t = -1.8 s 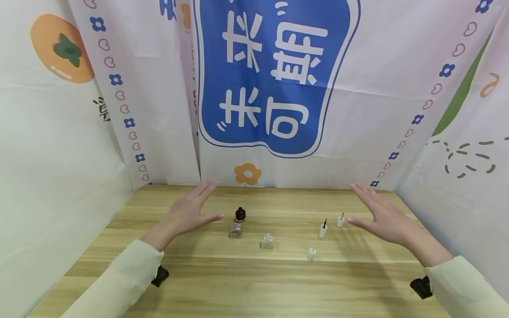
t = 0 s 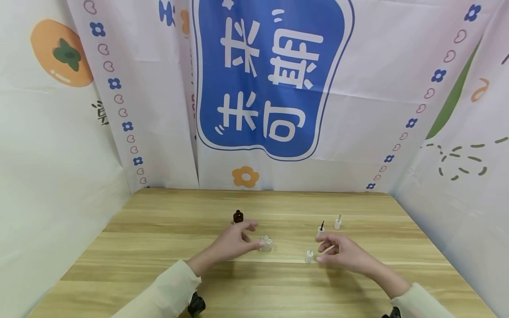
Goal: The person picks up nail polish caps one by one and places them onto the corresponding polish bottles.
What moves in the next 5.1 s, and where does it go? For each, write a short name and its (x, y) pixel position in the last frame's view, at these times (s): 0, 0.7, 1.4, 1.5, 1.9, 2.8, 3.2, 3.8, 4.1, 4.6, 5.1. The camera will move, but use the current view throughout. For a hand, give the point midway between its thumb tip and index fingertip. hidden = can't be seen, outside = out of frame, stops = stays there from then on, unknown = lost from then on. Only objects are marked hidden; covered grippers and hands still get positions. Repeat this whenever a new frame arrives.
white nail polish cap with pale brush: (309, 257) (309, 257) (309, 257) (309, 257) (310, 256) (310, 256) (310, 254) (312, 246) (309, 243) (304, 240) (299, 237)
left hand: (255, 233) (259, 239) (260, 243) (259, 243) (259, 244) (258, 244) (259, 243) (263, 239) (263, 239) (263, 242) (265, 247)
right hand: (309, 248) (304, 254) (300, 255) (300, 256) (300, 257) (300, 258) (302, 255) (302, 247) (299, 245) (293, 242) (288, 240)

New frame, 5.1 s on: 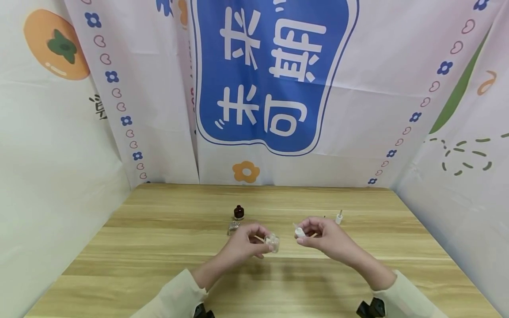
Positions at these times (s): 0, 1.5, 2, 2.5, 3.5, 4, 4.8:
clear square nail polish bottle: (272, 244) (276, 249) (277, 250) stops
white nail polish cap with pale brush: (300, 233) (295, 239) (293, 240) (290, 239) (285, 239) stops
left hand: (266, 243) (270, 249) stops
right hand: (289, 236) (282, 242) (281, 243) (278, 243) (273, 243) stops

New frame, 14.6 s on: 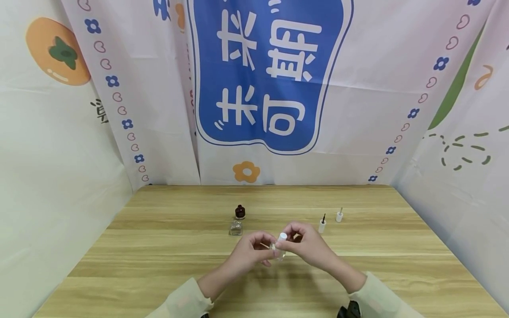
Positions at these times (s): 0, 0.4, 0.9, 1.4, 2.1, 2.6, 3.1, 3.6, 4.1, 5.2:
clear square nail polish bottle: (278, 252) (276, 251) (278, 251) (278, 251) (277, 249) (278, 247) (279, 240) (280, 231) (280, 225) (279, 224)
white nail polish cap with pale brush: (282, 238) (279, 239) (281, 239) (281, 238) (281, 236) (281, 234) (283, 228) (284, 219) (283, 215) (280, 213)
left hand: (272, 248) (270, 248) (271, 248) (271, 248) (272, 246) (272, 243) (274, 237) (275, 227) (275, 222) (272, 220)
right hand: (272, 242) (272, 242) (272, 241) (271, 242) (272, 239) (273, 235) (275, 228) (275, 219) (274, 214) (272, 212)

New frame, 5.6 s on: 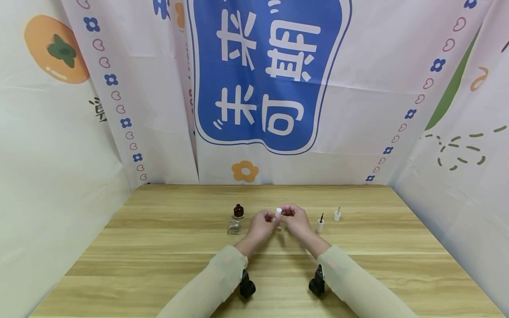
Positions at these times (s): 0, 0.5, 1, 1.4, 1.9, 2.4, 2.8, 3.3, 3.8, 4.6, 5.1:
left hand: (270, 220) (270, 221) (269, 221) (269, 221) (269, 220) (269, 213) (269, 210) (259, 206) (241, 208) (224, 214) (226, 220)
right hand: (271, 212) (270, 214) (269, 215) (268, 215) (268, 214) (272, 208) (277, 204) (294, 201) (322, 200) (344, 199) (336, 208)

